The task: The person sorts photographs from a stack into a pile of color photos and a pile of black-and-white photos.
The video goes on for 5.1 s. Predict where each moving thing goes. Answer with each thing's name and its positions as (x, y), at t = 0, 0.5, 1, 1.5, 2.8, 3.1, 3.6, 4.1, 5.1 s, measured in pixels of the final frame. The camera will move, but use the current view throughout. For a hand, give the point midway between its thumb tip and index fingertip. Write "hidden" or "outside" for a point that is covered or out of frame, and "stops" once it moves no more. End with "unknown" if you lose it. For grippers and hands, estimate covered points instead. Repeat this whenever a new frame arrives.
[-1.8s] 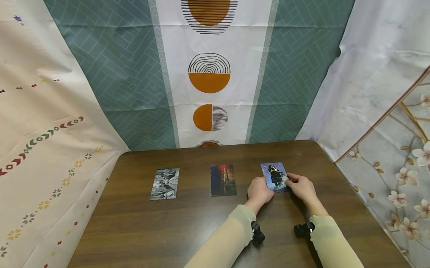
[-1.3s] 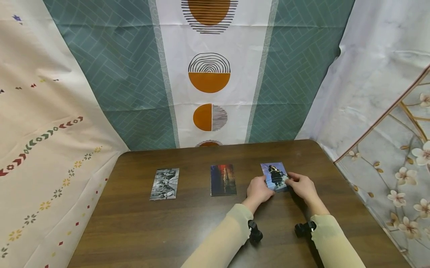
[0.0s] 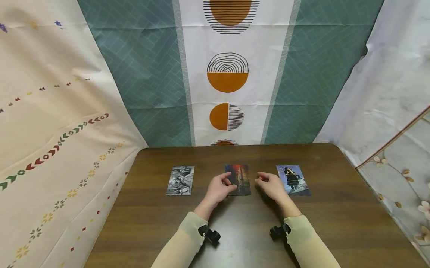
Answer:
red and dark blue sunset photo: (238, 179) (238, 179) (238, 180) (237, 180) (236, 178) (235, 179) (233, 179) (234, 176) (261, 174)
left hand: (232, 180) (223, 181) (223, 183) (225, 184) (224, 183) (224, 183) (222, 182) (224, 179) (250, 179)
right hand: (255, 177) (249, 180) (248, 181) (248, 182) (245, 180) (244, 181) (243, 181) (245, 179) (272, 177)

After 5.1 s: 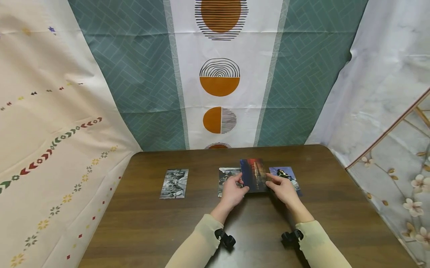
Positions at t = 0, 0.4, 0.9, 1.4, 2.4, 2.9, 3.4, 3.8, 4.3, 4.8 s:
red and dark blue sunset photo: (254, 176) (264, 177) (277, 178) (283, 178) stops
left hand: (243, 180) (254, 182) (267, 184) (274, 183) (273, 182) (272, 183) (272, 183) (272, 185) (273, 185) (262, 182)
right hand: (264, 178) (276, 179) (289, 181) (296, 182) (297, 183) (297, 184) (297, 184) (297, 184) (297, 182) (277, 179)

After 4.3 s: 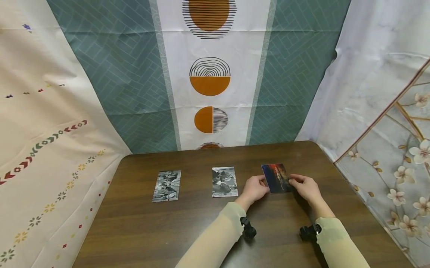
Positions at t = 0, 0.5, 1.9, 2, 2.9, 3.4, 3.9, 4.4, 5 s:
black-and-white scene photo: (224, 182) (224, 182) (224, 182) (224, 182) (225, 179) (224, 174) (220, 173) (202, 174) (180, 179)
left hand: (266, 183) (255, 180) (211, 184) (212, 184) (213, 182) (212, 177) (206, 177) (189, 178) (167, 182)
right hand: (289, 179) (269, 176) (235, 182) (234, 182) (234, 180) (233, 176) (228, 175) (210, 176) (188, 180)

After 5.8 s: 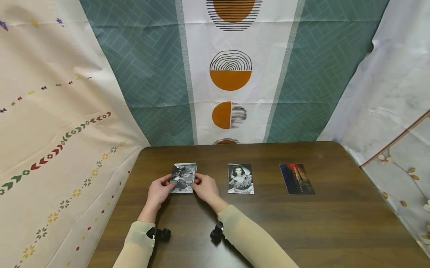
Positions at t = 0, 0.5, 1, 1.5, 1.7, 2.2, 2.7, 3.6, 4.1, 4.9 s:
left hand: (171, 180) (172, 181) (171, 181) (172, 181) (172, 181) (171, 179) (174, 175) (212, 174) (225, 178) (228, 181)

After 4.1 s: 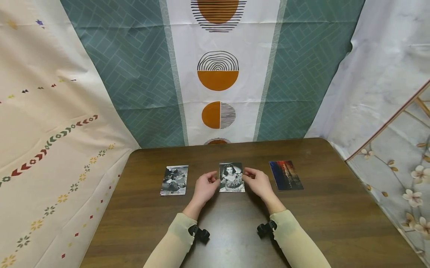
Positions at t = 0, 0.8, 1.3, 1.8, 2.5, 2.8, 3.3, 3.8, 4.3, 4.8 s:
black-and-white portrait photo of a woman: (232, 177) (232, 177) (232, 177) (232, 177) (231, 176) (231, 176) (232, 176) (232, 175) (228, 170) (216, 172)
left hand: (216, 177) (219, 181) (219, 181) (220, 181) (219, 180) (219, 179) (219, 179) (220, 177) (214, 172) (203, 174)
right hand: (241, 173) (243, 178) (242, 178) (241, 178) (240, 177) (240, 177) (241, 176) (241, 173) (236, 170) (225, 170)

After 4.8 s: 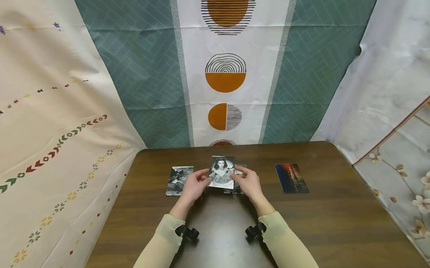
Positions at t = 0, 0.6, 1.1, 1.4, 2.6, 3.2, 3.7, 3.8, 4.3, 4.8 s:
black-and-white portrait photo of a woman: (222, 173) (203, 175) (190, 177) (184, 178) (180, 180) stops
left hand: (209, 175) (190, 178) (176, 180) (170, 181) (166, 183) stops
right hand: (231, 171) (211, 176) (197, 177) (192, 178) (187, 181) (187, 182) (188, 182) (187, 182) (188, 181) (191, 180)

